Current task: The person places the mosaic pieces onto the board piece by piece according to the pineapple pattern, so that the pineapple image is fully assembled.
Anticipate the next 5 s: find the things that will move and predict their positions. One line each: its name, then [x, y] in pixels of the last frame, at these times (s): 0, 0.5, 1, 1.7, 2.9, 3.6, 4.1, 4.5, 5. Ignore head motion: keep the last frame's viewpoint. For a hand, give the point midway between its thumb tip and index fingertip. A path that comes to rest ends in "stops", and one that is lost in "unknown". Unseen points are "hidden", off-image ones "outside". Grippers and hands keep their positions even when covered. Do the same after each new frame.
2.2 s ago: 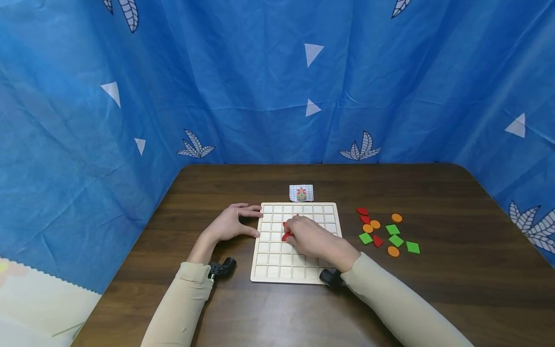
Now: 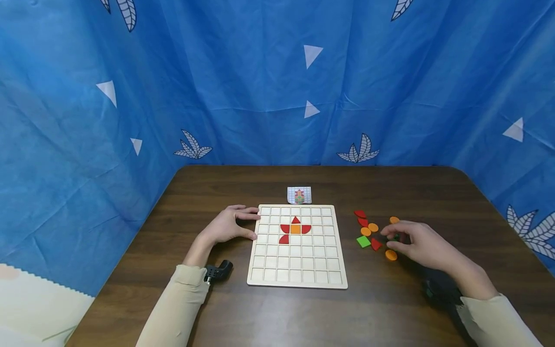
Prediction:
orange round tile: [391, 254] [391, 254] [390, 256] [386, 257] [309, 227] [296, 237] stops
right hand: [387, 243] [396, 257] [390, 264] [384, 264] [306, 231] [294, 242] [293, 244] [295, 245] [310, 246]

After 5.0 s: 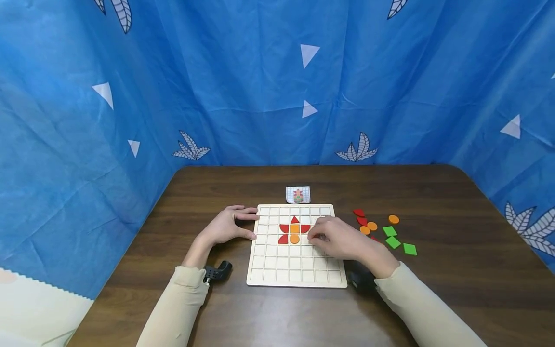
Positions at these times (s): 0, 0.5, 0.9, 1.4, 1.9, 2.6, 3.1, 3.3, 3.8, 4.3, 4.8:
red quarter-circle tile: [375, 243] [375, 243] [375, 243] [375, 243] [379, 242] [377, 247] [379, 250] [379, 250] [354, 236] [320, 231] [306, 236]
right hand: [310, 246] [351, 238] [373, 241] [373, 249] [375, 247] [373, 254] [375, 255] [373, 253] [349, 242] [315, 237] [300, 241]

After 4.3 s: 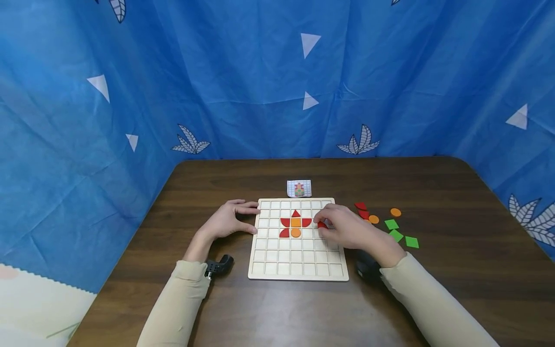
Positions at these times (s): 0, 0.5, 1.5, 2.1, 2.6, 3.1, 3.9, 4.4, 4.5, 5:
red quarter-circle tile: [322, 226] [307, 231] stops
right hand: [316, 231] [301, 236] [304, 238] [304, 239] [313, 239] [347, 231] [388, 216] [395, 216] stops

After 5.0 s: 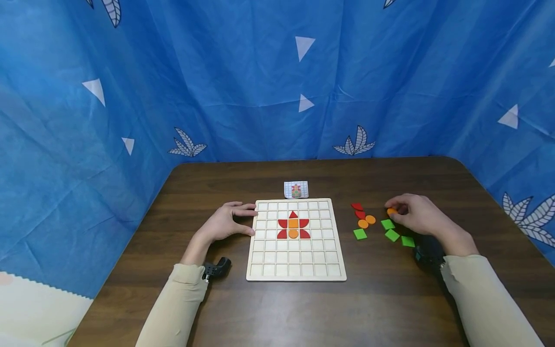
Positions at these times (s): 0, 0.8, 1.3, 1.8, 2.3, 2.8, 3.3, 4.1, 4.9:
orange round tile: [392, 211] [348, 209] [309, 221] [286, 237] [283, 245] stops
right hand: [390, 214] [347, 213] [306, 226] [282, 243] [280, 251] [280, 251] [289, 248] [339, 238] [359, 240]

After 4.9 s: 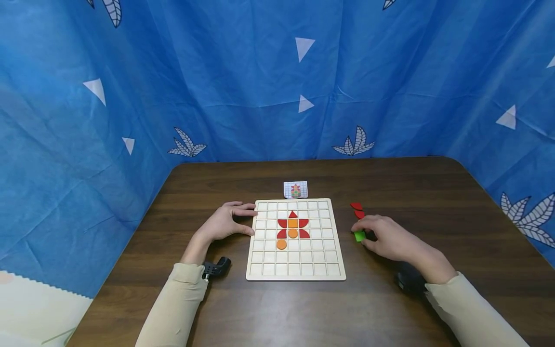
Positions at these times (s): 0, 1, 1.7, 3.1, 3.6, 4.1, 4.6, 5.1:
green square tile: [360, 236] [312, 230] [293, 244] stops
orange round tile: [362, 223] [362, 223] [362, 223] [362, 223] [363, 224] [363, 226] [351, 225] [316, 232]
right hand: [359, 240] [308, 234] [290, 247] [319, 239] [352, 224] [361, 228] [348, 229] [312, 238]

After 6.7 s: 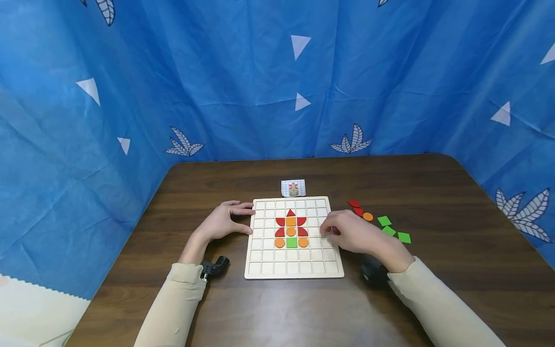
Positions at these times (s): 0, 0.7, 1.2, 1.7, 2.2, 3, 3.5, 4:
green square tile: [404, 237] [403, 237] [403, 236] [386, 227] [336, 223] [281, 249] [279, 253] [278, 256]
right hand: [324, 240] [382, 230] [398, 239] [382, 229] [332, 229] [277, 255] [275, 262] [277, 262]

